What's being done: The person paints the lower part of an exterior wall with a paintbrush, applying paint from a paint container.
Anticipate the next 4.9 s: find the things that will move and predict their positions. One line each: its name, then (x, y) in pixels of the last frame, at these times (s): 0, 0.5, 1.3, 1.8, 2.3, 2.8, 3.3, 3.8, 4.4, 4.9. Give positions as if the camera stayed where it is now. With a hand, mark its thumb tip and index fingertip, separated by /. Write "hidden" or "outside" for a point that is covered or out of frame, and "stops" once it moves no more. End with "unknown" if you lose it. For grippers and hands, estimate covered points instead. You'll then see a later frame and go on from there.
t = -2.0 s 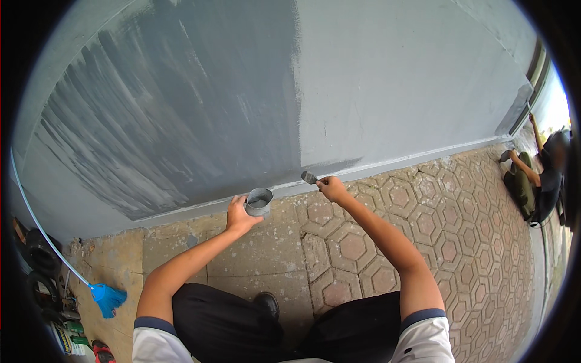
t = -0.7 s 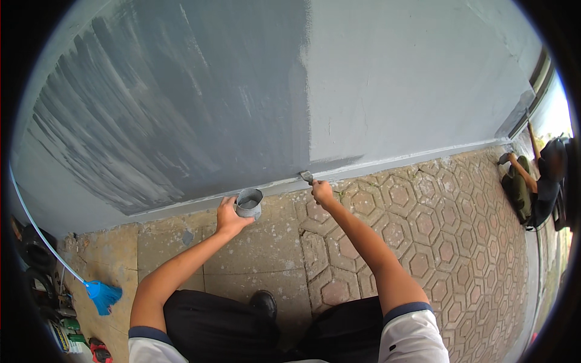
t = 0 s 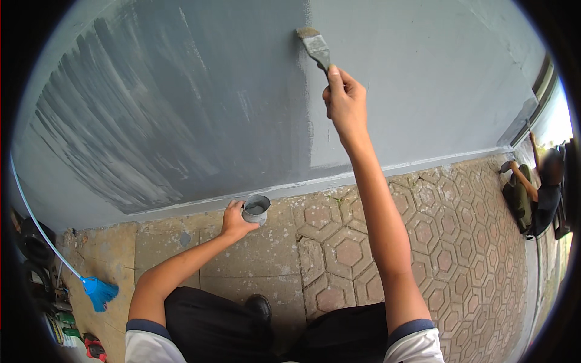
paintbrush: (320, 56) (314, 183) (323, 99) (335, 150) (326, 173) (321, 177) (317, 166) (315, 153) (316, 154) (324, 168)
small gray paint container: (256, 210) (248, 205) (247, 206) (252, 206) (243, 204) (243, 206) (248, 214) (252, 211) stops
left hand: (256, 224)/(245, 203) (250, 221)/(237, 201) (249, 220)/(238, 201) (254, 221)/(250, 195) (249, 220)/(235, 199) (249, 222)/(242, 200) (251, 231)/(250, 214) (263, 223)/(257, 209) (260, 224)/(253, 208) (256, 223)/(249, 207)
right hand: (331, 73)/(318, 79) (316, 182)/(311, 190) (330, 111)/(319, 119) (341, 160)/(337, 168) (331, 175)/(328, 184) (324, 179)/(321, 188) (321, 164)/(315, 171) (322, 154)/(313, 159) (325, 158)/(314, 161) (328, 171)/(322, 173)

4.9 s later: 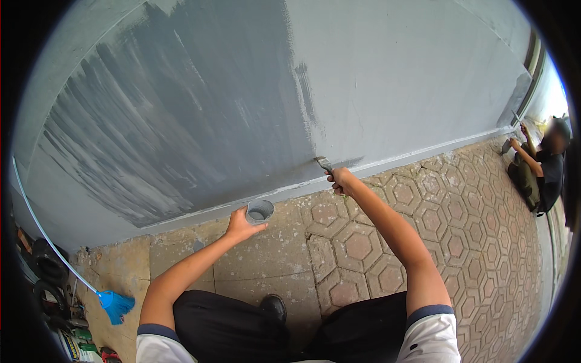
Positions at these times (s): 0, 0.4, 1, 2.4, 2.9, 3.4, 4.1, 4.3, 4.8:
paintbrush: (326, 166) (325, 110) (304, 182) (278, 216) (275, 214) (285, 196) (313, 110) (321, 167) (336, 103)
right hand: (330, 169)/(325, 172) (336, 118)/(326, 126) (312, 181)/(316, 186) (285, 218)/(289, 210) (281, 216)/(285, 207) (294, 190)/(297, 203) (319, 121)/(317, 129) (325, 168)/(324, 178) (340, 120)/(337, 126)

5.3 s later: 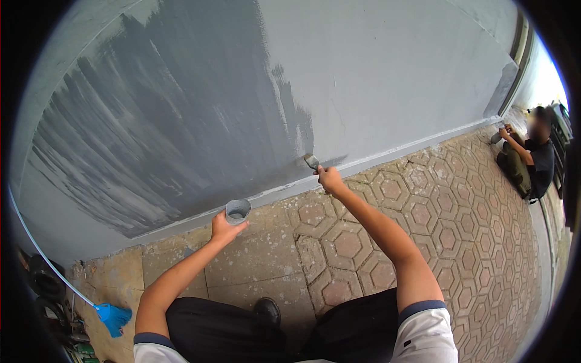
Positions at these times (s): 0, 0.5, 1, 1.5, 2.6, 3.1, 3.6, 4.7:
paintbrush: (314, 164) (290, 129) (289, 98) (310, 181) (300, 156) (308, 183) (306, 121) (326, 176)
small gray paint container: (237, 212) (238, 212) (239, 212) (237, 214) (258, 207) (253, 212) (250, 212) (242, 217)
right hand: (317, 165)/(314, 175) (296, 138)/(293, 147) (296, 112)/(290, 121) (309, 178)/(307, 189) (304, 159)/(300, 168) (310, 181)/(312, 188) (311, 137)/(305, 149) (328, 182)/(329, 179)

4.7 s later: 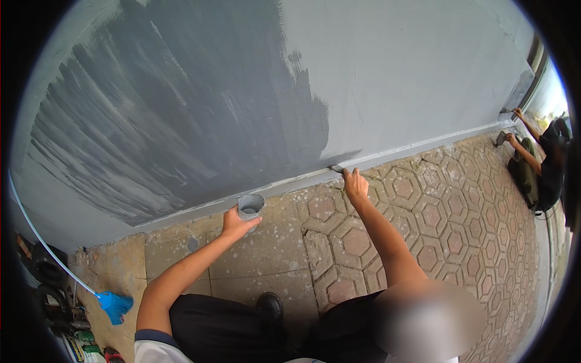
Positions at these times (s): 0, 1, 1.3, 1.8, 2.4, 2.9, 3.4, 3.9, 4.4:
paintbrush: (340, 170) (368, 159) (313, 172) (326, 163) (349, 160) (346, 163) (354, 157) (344, 159) (303, 176)
right hand: (342, 176)/(343, 173) (362, 167)/(362, 166) (320, 181)/(321, 176) (330, 174)/(331, 173) (349, 165)/(350, 165) (349, 169)/(351, 167) (353, 164)/(354, 164) (351, 166)/(353, 165) (318, 180)/(320, 176)

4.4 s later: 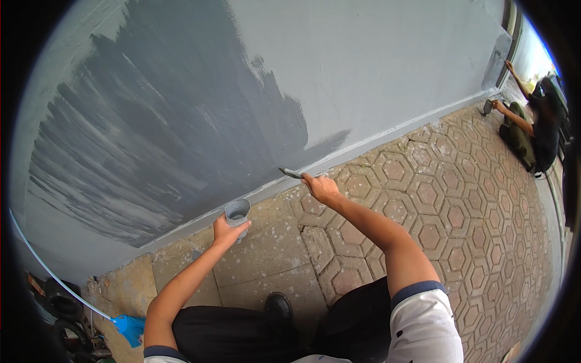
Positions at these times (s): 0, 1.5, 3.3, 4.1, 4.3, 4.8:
paintbrush: (292, 174) (296, 167) (311, 134) (320, 161) (313, 150) (316, 164)
right hand: (307, 176)/(309, 172) (304, 172)/(308, 173) (319, 153)/(319, 138) (330, 170)/(323, 155) (326, 164)/(317, 148) (331, 171)/(318, 160)

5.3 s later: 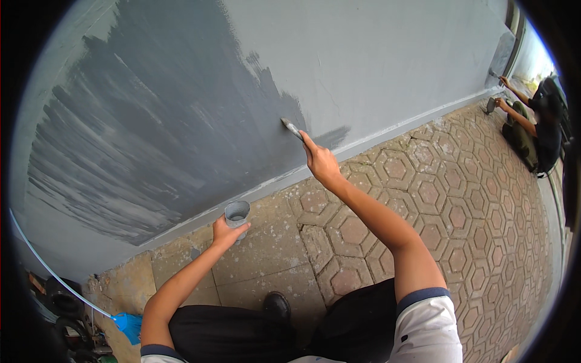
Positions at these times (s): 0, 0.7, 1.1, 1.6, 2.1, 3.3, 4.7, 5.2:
paintbrush: (294, 130) (308, 152) (317, 132) (309, 121) (309, 124) (249, 209) (254, 196) (255, 203)
small gray paint container: (237, 216) (235, 213) (237, 214) (239, 214) (241, 214) (250, 219) (243, 215) (243, 215)
right hand: (306, 148)/(303, 131) (315, 160)/(315, 155) (325, 139)/(323, 134) (327, 144)/(318, 126) (324, 135)/(318, 124) (262, 211)/(262, 203) (263, 188)/(267, 185) (261, 195)/(269, 195)

